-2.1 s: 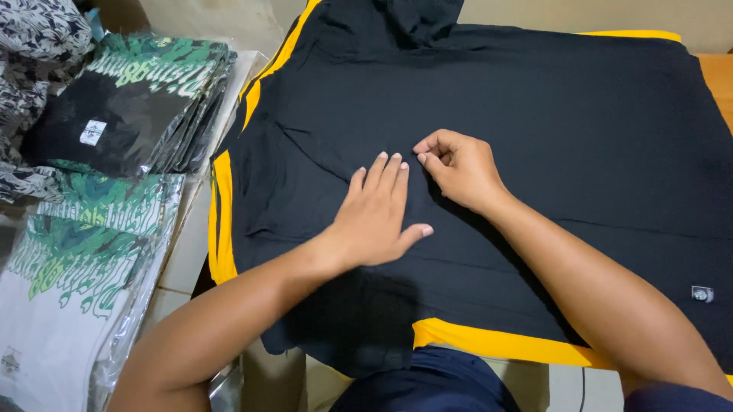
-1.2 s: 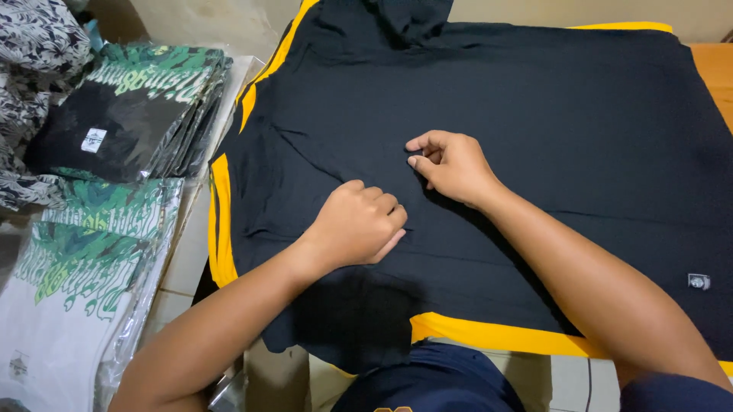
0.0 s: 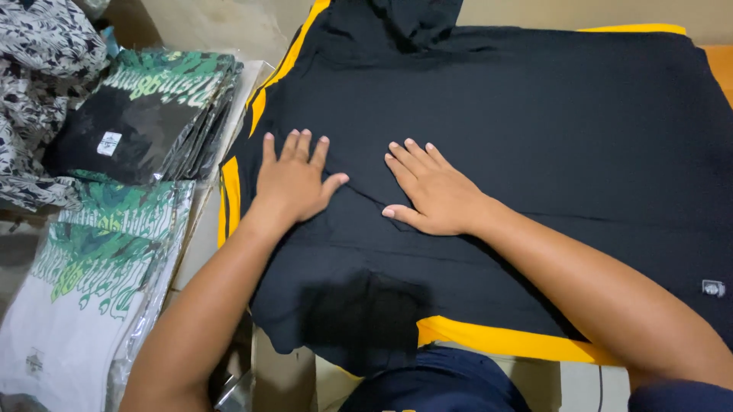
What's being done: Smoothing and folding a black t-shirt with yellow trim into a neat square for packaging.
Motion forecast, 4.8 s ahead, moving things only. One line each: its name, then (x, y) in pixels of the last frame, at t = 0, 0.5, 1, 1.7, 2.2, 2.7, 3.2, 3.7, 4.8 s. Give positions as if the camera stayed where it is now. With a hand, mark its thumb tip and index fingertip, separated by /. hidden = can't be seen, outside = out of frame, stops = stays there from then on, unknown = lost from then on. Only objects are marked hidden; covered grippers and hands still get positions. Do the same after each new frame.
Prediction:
black t-shirt with white neck label: (498, 212) (490, 209) (480, 197) (464, 194) (471, 197) (470, 192) (469, 190) (458, 189) (461, 191)
left hand: (342, 174)/(320, 142) (385, 177)/(359, 125) (418, 177)/(415, 138) (423, 176)/(408, 134) (574, 196)/(577, 145) (620, 218)/(589, 161) (576, 204)/(556, 153) (600, 252)/(592, 181) (613, 273)/(611, 197)
right hand: (387, 211)/(390, 160) (384, 215)/(394, 148) (417, 168)/(434, 128) (613, 172)/(643, 125) (679, 154)/(695, 145) (698, 149)/(711, 151) (609, 191)/(639, 143) (659, 177)/(680, 152) (726, 226)/(702, 160)

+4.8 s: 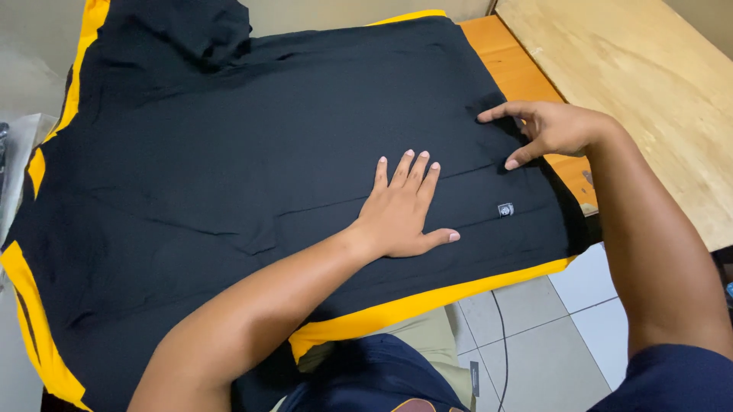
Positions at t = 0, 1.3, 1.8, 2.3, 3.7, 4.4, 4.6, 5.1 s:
black t-shirt with white neck label: (315, 200) (395, 189) (386, 196) (345, 206) (356, 201) stops
left hand: (452, 233)/(433, 169) (348, 216)/(321, 166) (353, 212)/(325, 165) (357, 211)/(326, 166) (411, 125)/(405, 138) (468, 214)/(425, 138) (458, 225)/(418, 142) (479, 173)/(462, 120)
right hand: (513, 168)/(485, 122) (597, 120)/(571, 88) (547, 150)/(525, 90) (461, 192)/(433, 151) (437, 225)/(441, 221) (478, 183)/(463, 112) (494, 203)/(475, 113) (479, 174)/(464, 111)

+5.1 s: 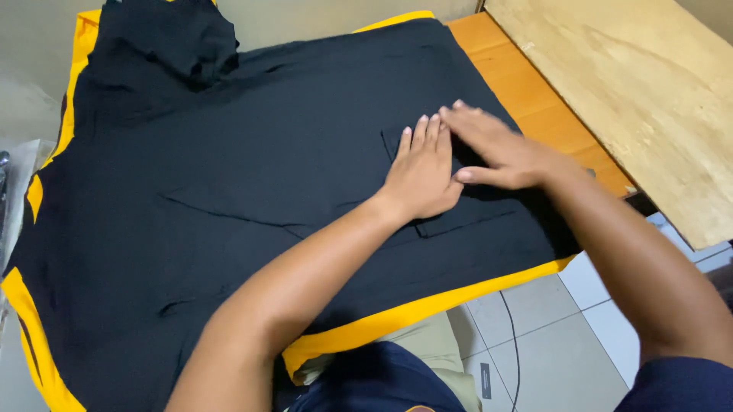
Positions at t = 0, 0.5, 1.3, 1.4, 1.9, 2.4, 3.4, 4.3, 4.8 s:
black t-shirt with white neck label: (338, 212) (337, 208) (335, 209) (334, 208) (336, 210) (408, 181) (296, 231) (287, 223) (274, 226)
left hand: (460, 178)/(442, 126) (438, 210)/(390, 137) (452, 225)/(414, 156) (451, 225)/(415, 156) (451, 225)/(410, 157) (487, 194)/(451, 137) (162, 164)/(226, 209) (242, 274)/(232, 272) (231, 289)/(225, 291)
right hand: (460, 180)/(442, 117) (490, 239)/(471, 129) (473, 168)/(464, 132) (472, 169)/(459, 131) (482, 180)/(455, 132) (561, 149)/(522, 101) (256, 233)/(254, 216) (217, 190)/(226, 181) (208, 174)/(222, 172)

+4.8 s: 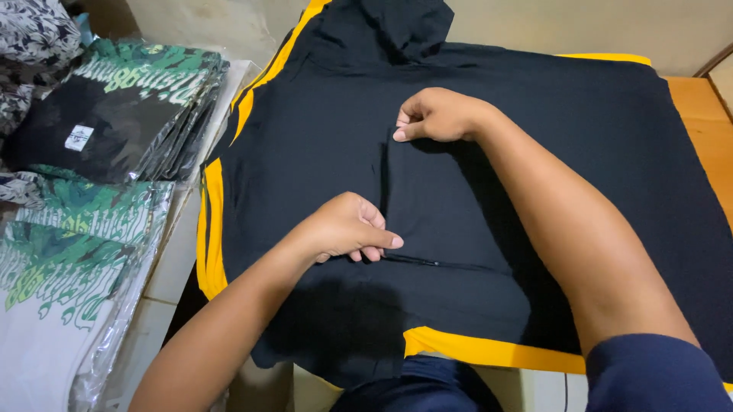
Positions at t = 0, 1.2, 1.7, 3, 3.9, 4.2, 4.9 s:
black t-shirt with white neck label: (441, 204) (463, 202) (468, 202) (504, 212) (478, 211) (475, 207) (471, 207)
left hand: (391, 244)/(382, 244) (463, 189)/(448, 147) (463, 205)/(437, 155) (552, 208)/(558, 171) (466, 243)/(440, 166) (440, 261)/(414, 174) (428, 204)/(420, 150)
right hand: (397, 136)/(408, 138) (543, 132)/(532, 136) (528, 159)/(539, 159) (545, 269)/(546, 258) (510, 252)/(525, 165) (530, 246)/(547, 156) (527, 259)/(525, 179)

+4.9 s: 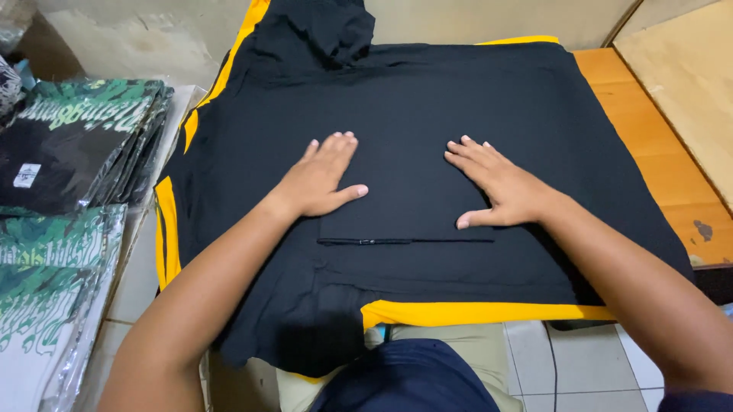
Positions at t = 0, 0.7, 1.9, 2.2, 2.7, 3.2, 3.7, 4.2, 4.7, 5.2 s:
black t-shirt with white neck label: (403, 189) (401, 188) (397, 129) (394, 162) (392, 167) (387, 164) (390, 168) (399, 165) stops
left hand: (364, 191)/(352, 144) (308, 196)/(348, 177) (312, 93)/(314, 104) (318, 126)/(322, 137) (325, 119)/(322, 125) (342, 120)/(326, 101) (379, 208)/(355, 139) (409, 149)/(378, 112) (380, 189)/(355, 132) (418, 224)/(411, 146)
right hand: (457, 228)/(446, 156) (487, 202)/(456, 169) (477, 107)/(475, 93) (446, 121)/(464, 133) (441, 121)/(447, 113) (423, 137)/(422, 102) (422, 203)/(422, 128) (429, 164)/(428, 101) (431, 205)/(431, 128) (466, 129)/(478, 118)

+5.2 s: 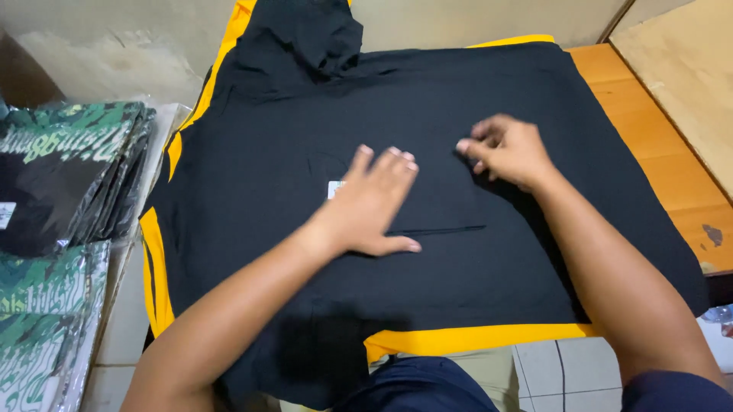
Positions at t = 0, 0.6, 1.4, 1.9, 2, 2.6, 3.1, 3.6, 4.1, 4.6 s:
black t-shirt with white neck label: (395, 187) (396, 190) (426, 168) (434, 173) (440, 182) (468, 152) (477, 149) (544, 123) outside (709, 18)
left hand: (419, 250)/(407, 165) (453, 225)/(439, 182) (408, 229)/(418, 215) (348, 98)/(389, 114) (373, 113)/(398, 126) (428, 105)/(446, 63) (463, 85)/(484, 72) (543, 6)/outside (521, 86)/(527, 67) (520, 90)/(523, 71)
right hand: (465, 142)/(476, 129) (449, 165)/(474, 172) (493, 139)/(500, 135) (517, 167)/(518, 167) (516, 177)/(516, 173) (601, 132)/(552, 138) (529, 130)/(518, 73) (594, 110)/(573, 109) outside outside

